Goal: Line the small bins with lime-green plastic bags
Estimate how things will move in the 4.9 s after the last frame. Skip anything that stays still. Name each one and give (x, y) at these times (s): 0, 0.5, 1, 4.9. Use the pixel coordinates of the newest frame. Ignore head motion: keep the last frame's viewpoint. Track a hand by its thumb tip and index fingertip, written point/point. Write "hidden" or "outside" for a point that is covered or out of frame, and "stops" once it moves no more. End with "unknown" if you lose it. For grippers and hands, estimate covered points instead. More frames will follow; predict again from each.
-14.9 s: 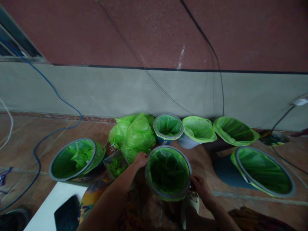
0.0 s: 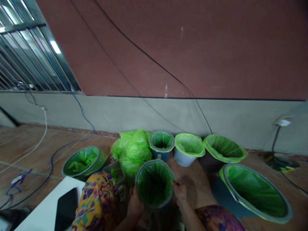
grey plastic bin ring: (155, 184) (158, 180) (159, 180) (143, 136)
small bin with green liner: (155, 187) (159, 182) stops
left hand: (143, 200)/(142, 189) (144, 185)/(144, 186) (140, 177)/(141, 176) (129, 138)/(127, 140)

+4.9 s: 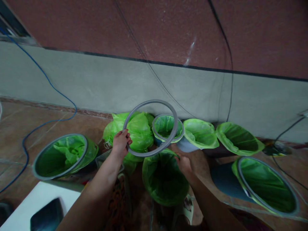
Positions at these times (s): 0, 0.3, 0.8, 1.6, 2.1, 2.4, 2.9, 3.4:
grey plastic bin ring: (151, 128) (150, 125) (153, 127) (161, 132) (158, 135) stops
left hand: (129, 130)/(127, 132) (129, 128)/(126, 130) (131, 128)/(128, 131) (137, 130)/(135, 132) (133, 133)/(131, 136) (132, 133)/(130, 136) (129, 134)/(126, 137) (127, 134)/(125, 137)
right hand: (177, 158)/(175, 154) (181, 166)/(183, 161) (179, 157)/(178, 155) (175, 188)/(172, 185) (162, 204)/(160, 195) (152, 197)/(152, 189) (151, 190)/(155, 181) (144, 184)/(147, 182)

